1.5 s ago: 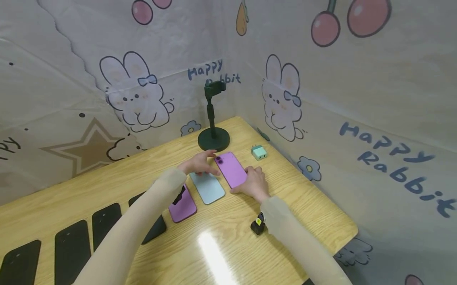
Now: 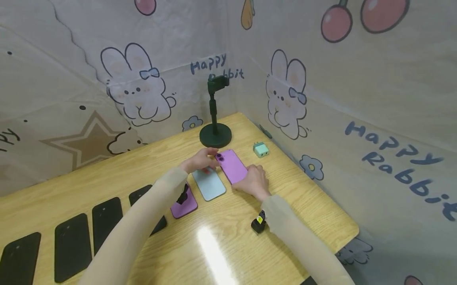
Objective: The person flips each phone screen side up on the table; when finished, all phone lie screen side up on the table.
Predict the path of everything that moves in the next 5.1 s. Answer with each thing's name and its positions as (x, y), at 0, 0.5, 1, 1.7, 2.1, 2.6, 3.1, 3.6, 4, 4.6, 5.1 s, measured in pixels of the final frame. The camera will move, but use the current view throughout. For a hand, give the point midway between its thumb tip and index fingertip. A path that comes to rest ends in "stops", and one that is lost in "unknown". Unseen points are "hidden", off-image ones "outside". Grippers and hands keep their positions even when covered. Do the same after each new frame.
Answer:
left hand: (219, 157) (217, 157) (220, 151) (222, 149) (222, 150) (223, 149) (223, 149) (223, 150) (224, 151) (220, 149) (217, 147)
right hand: (239, 178) (237, 177) (235, 176) (236, 172) (235, 172) (236, 172) (237, 167) (237, 171) (234, 173) (233, 171) (240, 169)

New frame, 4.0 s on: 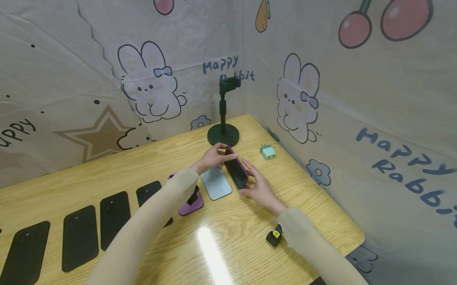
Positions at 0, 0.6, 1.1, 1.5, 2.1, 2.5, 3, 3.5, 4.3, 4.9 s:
left hand: (232, 151) (227, 150) (224, 147) (222, 147) (222, 148) (222, 149) (221, 151) (223, 150) (221, 151) (220, 154)

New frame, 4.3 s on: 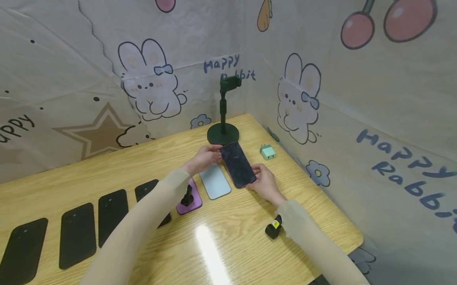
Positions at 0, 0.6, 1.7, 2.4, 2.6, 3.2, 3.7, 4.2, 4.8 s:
left hand: (221, 151) (220, 153) (220, 155) (220, 154) (215, 152) (203, 156) (201, 163) (201, 165) (202, 167)
right hand: (248, 175) (247, 176) (248, 177) (249, 177) (250, 174) (225, 183) (222, 187) (220, 189) (218, 188)

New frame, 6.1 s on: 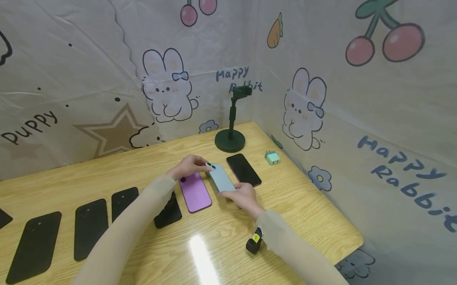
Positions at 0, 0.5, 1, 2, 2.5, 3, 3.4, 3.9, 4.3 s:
left hand: (209, 165) (212, 159) (212, 158) (211, 156) (210, 157) (209, 153) (207, 154) stops
right hand: (224, 191) (226, 186) (226, 185) (225, 185) (225, 185) (229, 183) stops

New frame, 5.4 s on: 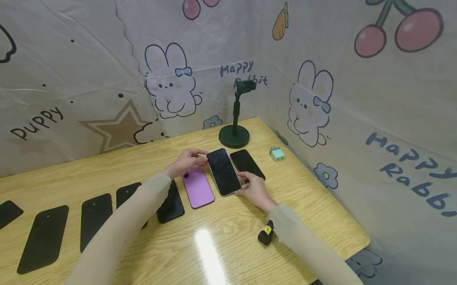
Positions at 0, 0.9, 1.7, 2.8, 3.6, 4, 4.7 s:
left hand: (208, 156) (207, 156) (209, 156) (210, 160) (205, 161) (207, 160) (197, 158)
right hand: (235, 182) (234, 182) (234, 185) (236, 185) (233, 186) (234, 185) (213, 193)

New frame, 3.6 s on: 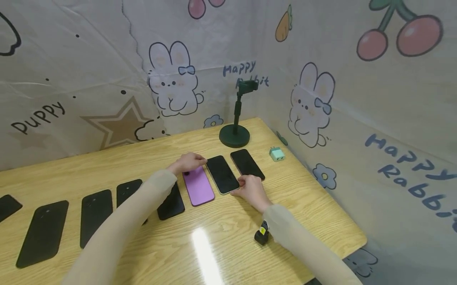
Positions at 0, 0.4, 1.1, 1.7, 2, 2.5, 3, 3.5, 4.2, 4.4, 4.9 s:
left hand: (206, 160) (208, 159) (198, 156) (189, 166) (189, 168) (188, 172) (188, 174) (185, 174) (188, 172) (187, 170) (188, 165)
right hand: (233, 185) (234, 184) (214, 192) (204, 191) (204, 195) (201, 193) (201, 192) (202, 191) (204, 189) stops

